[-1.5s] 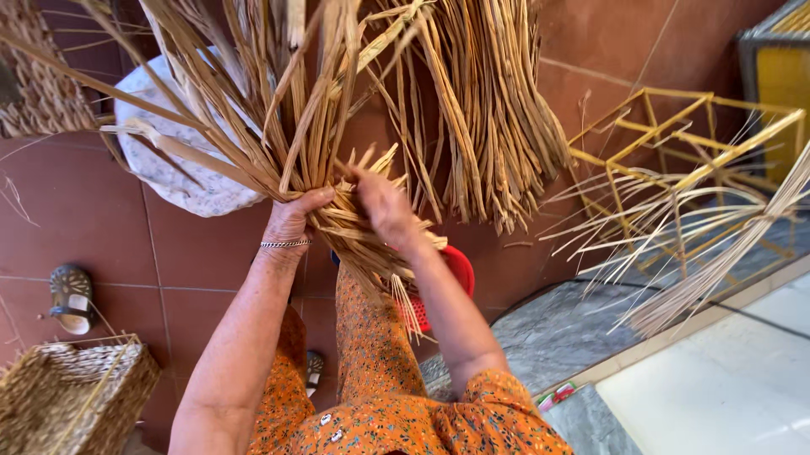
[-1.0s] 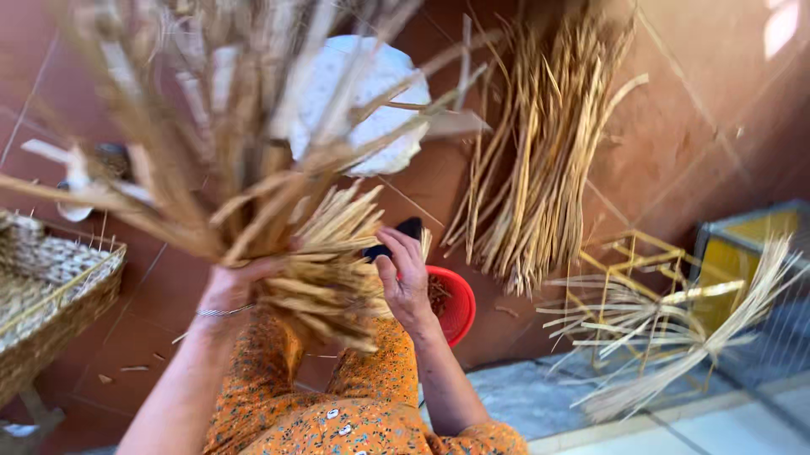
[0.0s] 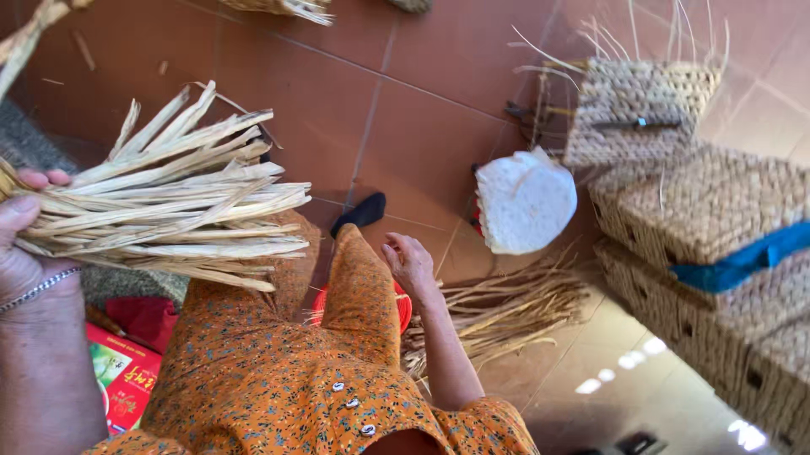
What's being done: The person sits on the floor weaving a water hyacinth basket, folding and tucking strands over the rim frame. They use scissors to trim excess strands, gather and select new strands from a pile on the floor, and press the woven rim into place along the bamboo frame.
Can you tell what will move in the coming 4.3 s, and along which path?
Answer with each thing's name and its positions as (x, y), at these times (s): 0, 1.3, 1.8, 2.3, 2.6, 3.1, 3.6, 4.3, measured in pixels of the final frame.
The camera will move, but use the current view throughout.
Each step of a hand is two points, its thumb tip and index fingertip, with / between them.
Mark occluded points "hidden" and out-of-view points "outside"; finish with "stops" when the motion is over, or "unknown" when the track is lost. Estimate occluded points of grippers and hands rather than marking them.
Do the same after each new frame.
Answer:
bundle of dried water hyacinth strands: (89, 209) hidden hidden (189, 128) (157, 81) outside outside hidden
large rusty loop-handled scissors: (524, 116) (524, 116) (525, 114) (485, 81) (429, 72) (319, 39) outside outside
right hand: (381, 245)/(386, 231) (498, 100)/(505, 95) (514, 117)/(528, 105) (480, 61)/(486, 64) (426, 57)/(441, 46) outside/(302, 2) outside outside

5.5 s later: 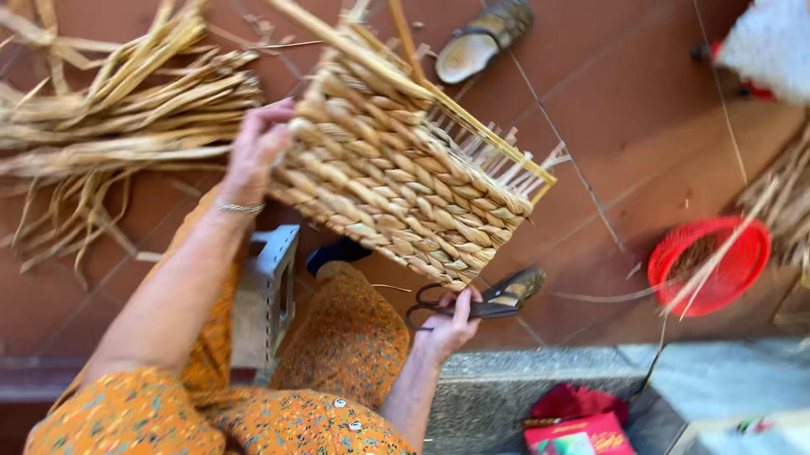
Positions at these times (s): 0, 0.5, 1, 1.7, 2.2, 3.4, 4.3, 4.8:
large rusty loop-handled scissors: (458, 307) (446, 308) (454, 302) (425, 318) (345, 361) (258, 318) (307, 337) (314, 316)
unfinished woven basket with yellow rim frame: (399, 171) (370, 159) (399, 172) (407, 172) (346, 234) (301, 277) stops
left hand: (289, 128)/(294, 111) (308, 77)/(329, 78) (299, 105)/(318, 98) (278, 179)/(294, 131) (242, 236)/(251, 198) (247, 312)/(239, 281) (242, 281)/(247, 281) (233, 279)/(240, 283)
right hand: (473, 290)/(472, 286) (474, 307)/(475, 282) (465, 300)/(463, 283) (452, 305)/(435, 300) (357, 346)/(357, 334) (245, 325)/(265, 325) (287, 334)/(314, 339) (304, 327)/(313, 308)

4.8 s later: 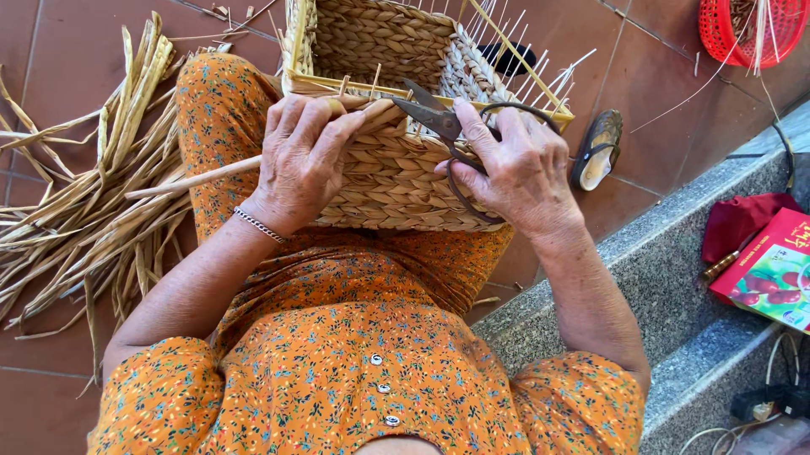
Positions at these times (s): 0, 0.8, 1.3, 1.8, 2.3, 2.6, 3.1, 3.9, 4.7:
large rusty loop-handled scissors: (461, 129) (454, 124) (456, 129) (592, 186) hidden hidden hidden hidden hidden
left hand: (347, 138)/(363, 110) (349, 134)/(358, 114) (349, 132)/(357, 112) (337, 112)/(345, 98) (303, 105)/(313, 91) (401, 165)/(428, 141) (434, 171)/(459, 127) (396, 178)/(419, 136) (396, 164)/(423, 125)
right hand: (453, 170)/(459, 103) (446, 162)/(455, 95) (444, 158)/(467, 96) (577, 193)/(586, 173) (476, 250)/(484, 244) (464, 253)/(470, 249) (513, 217)/(515, 211) (505, 200)/(516, 192) (427, 158)/(429, 129)

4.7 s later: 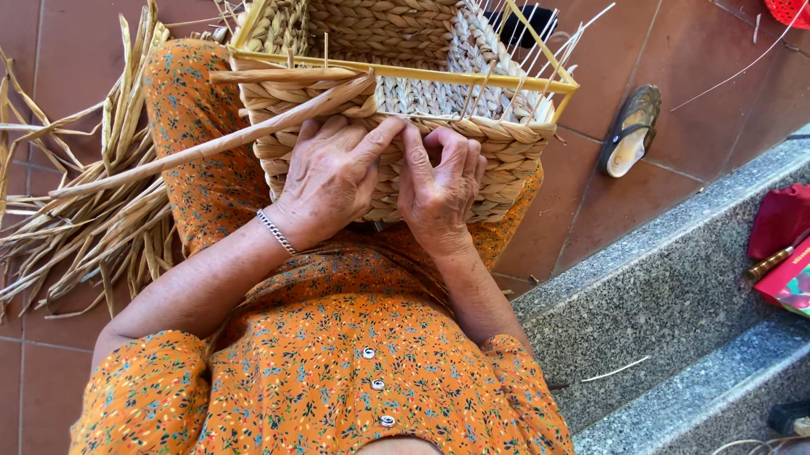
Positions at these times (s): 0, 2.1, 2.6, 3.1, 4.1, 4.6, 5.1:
unfinished woven basket with yellow rim frame: (395, 107) (434, 106) (424, 79) (425, 76) (369, 120) stops
single dried water hyacinth strand: hidden hidden hidden (31, 123) (370, 221) (401, 189) (400, 191)
left hand: (373, 161)/(399, 119) (139, 124)/(114, 79) (61, 131)/(67, 129) (14, 111)/outside (343, 232)/(346, 219) (390, 191)/(393, 195) (381, 192)/(396, 191)
right hand: (409, 154)/(407, 122) (483, 189)/(548, 175) (506, 187)/(566, 165) (508, 187)/(568, 166) (505, 193)/(487, 170) (557, 220)/(549, 216) (475, 249)/(495, 247)

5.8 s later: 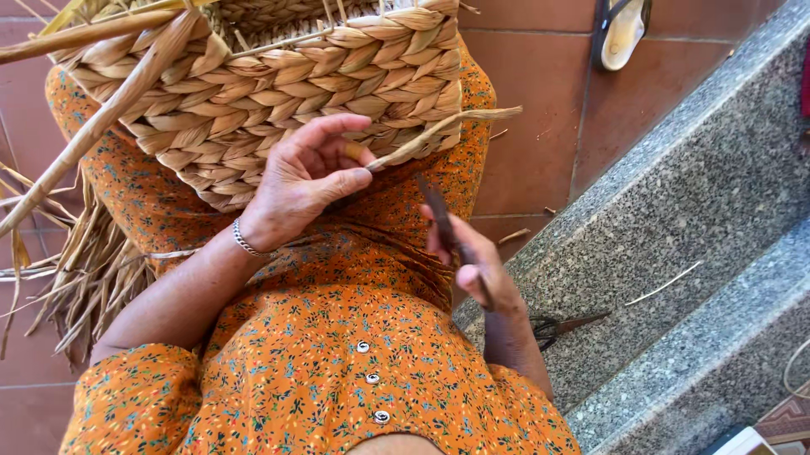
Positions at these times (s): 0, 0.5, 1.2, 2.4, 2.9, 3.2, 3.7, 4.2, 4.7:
large rusty loop-handled scissors: (449, 234) (407, 234) (412, 229) hidden hidden hidden hidden (489, 236) (467, 227)
single dried water hyacinth strand: (370, 168) (366, 194) (387, 183) hidden (332, 111) (381, 76) (308, 141) (327, 154) (325, 157)
left hand: (363, 178)/(364, 123) (369, 213)/(384, 139) (380, 194)/(387, 194) unknown
right hand: (480, 268)/(435, 208) (420, 270)/(390, 216) (436, 256)/(392, 220) (474, 208)/(480, 210) (474, 163)/(515, 118) (371, 153)/(352, 127) (430, 148)/(435, 141) (523, 150)/(566, 134) (459, 228)/(464, 231)

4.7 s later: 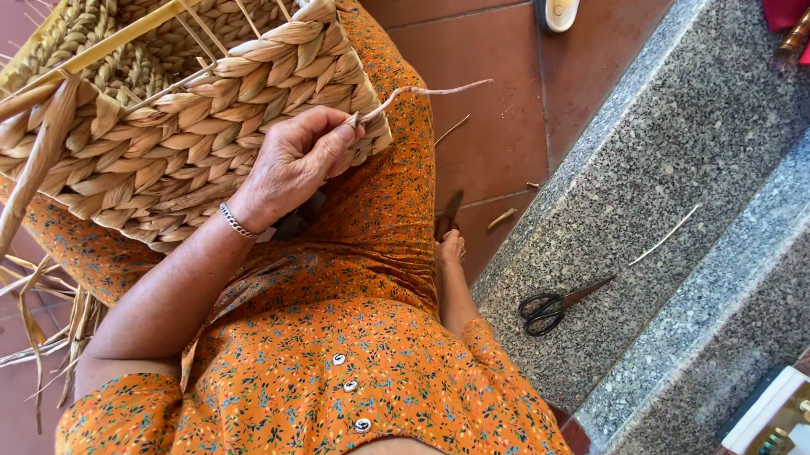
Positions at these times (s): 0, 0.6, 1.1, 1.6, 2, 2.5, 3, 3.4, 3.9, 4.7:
large rusty loop-handled scissors: (447, 220) (480, 196) (435, 191) (481, 166) (452, 202) (450, 213) (414, 259) (414, 259) (414, 259) hidden
single dried water hyacinth strand: (259, 183) (251, 172) (252, 177) (262, 176) (319, 125) (356, 180) (269, 153) (260, 144) (282, 118) (405, 94)
left hand: (348, 133)/(358, 135) (355, 136)/(352, 130) (362, 148)/(358, 137) (362, 150)/(362, 131) (330, 137)/(341, 110) (356, 188)/(360, 176) (188, 87)/(180, 80) (112, 87)/(129, 91) (204, 121)/(201, 111) (140, 13)/(145, 0)
right hand: (437, 222)/(443, 225) (481, 182)/(476, 182) (436, 217)/(422, 153) (484, 168)/(468, 144) (442, 196)/(457, 187) (435, 196)/(452, 191) (387, 144)/(374, 128) (342, 169)/(325, 157) (330, 164)/(329, 141) (308, 48)/(303, 36)

